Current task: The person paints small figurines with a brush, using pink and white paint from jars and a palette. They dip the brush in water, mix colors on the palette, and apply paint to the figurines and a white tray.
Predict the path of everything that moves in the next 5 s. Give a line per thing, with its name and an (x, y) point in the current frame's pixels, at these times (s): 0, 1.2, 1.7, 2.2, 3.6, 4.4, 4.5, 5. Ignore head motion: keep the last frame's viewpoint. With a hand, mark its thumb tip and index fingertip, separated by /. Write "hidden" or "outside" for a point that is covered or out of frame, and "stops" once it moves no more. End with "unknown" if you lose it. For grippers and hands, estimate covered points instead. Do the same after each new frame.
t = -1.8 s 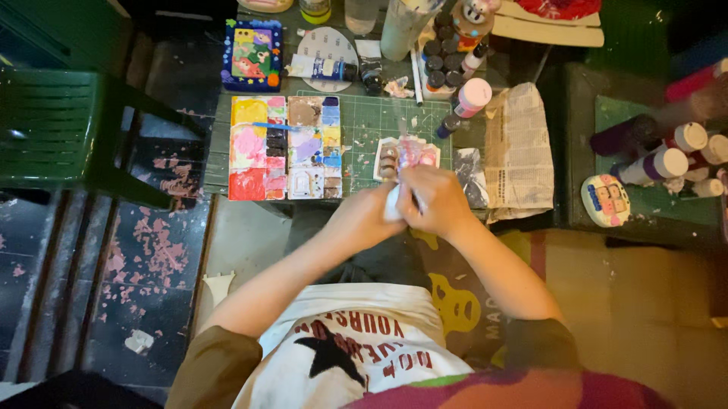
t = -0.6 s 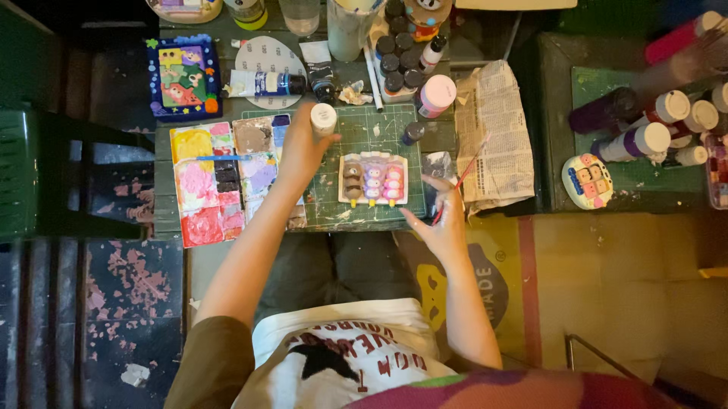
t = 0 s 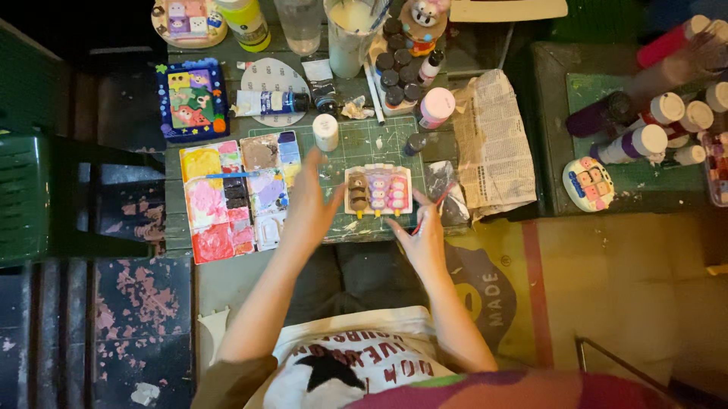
red paintbrush: (436, 204) (427, 168) (450, 170) (433, 123) (376, 98) (426, 100) (452, 85) (460, 148)
brown skewer figurine: (358, 192) (359, 200) (360, 196) (356, 174) (356, 134) (356, 141) stops
pink skewer figurine: (398, 192) (397, 191) (406, 192) (401, 141) (383, 137) stops
small dark paint bottle: (415, 143) (415, 143) (415, 143) hidden hidden (414, 144) (428, 144) (434, 145)
left hand: (342, 189)/(317, 151) (363, 222)/(362, 184) (362, 215)/(362, 198) (349, 190)/(348, 168) (347, 150)/(357, 131) (347, 202)/(340, 170) (351, 217)/(338, 177) (361, 225)/(350, 166)
right hand: (389, 219)/(418, 196) (400, 212)/(401, 188) (417, 206)/(443, 208) (407, 164)/(414, 152) (398, 151)/(382, 136) (414, 155)/(421, 134) (426, 152)/(439, 134) (412, 187)/(430, 169)

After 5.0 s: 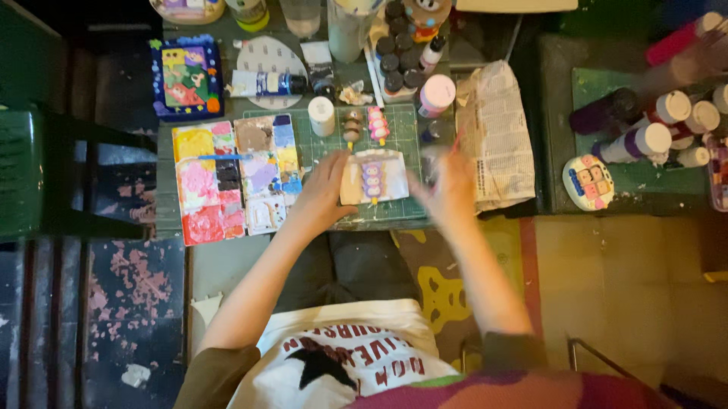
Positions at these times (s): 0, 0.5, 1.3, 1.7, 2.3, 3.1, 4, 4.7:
red paintbrush: (457, 136) (421, 162) (445, 87) (438, 86) (426, 177) (444, 183) (364, 169) (243, 180)
white rectangular tray: (374, 177) (374, 177) (371, 187) (372, 186) (358, 186) (368, 195) (233, 239) (142, 263)
purple skewer figurine: (372, 180) (373, 179) (402, 120) stops
left hand: (354, 212)/(345, 151) (358, 204)/(346, 148) (366, 220)/(350, 159) (367, 215)/(350, 157) (358, 216)/(310, 187) (359, 221)/(339, 223) (183, 261)/(227, 208) (107, 298)/(124, 245)
right hand: (407, 175)/(426, 157) (363, 189)/(384, 172) (407, 127)/(415, 118) (397, 126)/(407, 117) (390, 202)/(417, 208) (400, 205)/(432, 208) (388, 197)/(372, 187) (232, 184)/(228, 179)

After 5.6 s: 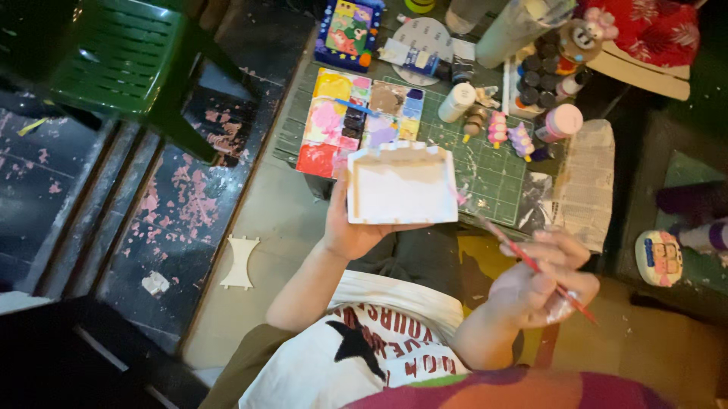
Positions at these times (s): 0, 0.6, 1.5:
red paintbrush: (535, 268) (502, 270) (510, 274)
white rectangular tray: (402, 185) (442, 206) (434, 204)
left hand: (338, 166)/(396, 153) (418, 228)/(409, 171) (376, 175)/(428, 168)
right hand: (547, 277)/(550, 266) (515, 279)/(521, 272) (534, 284)/(539, 273)

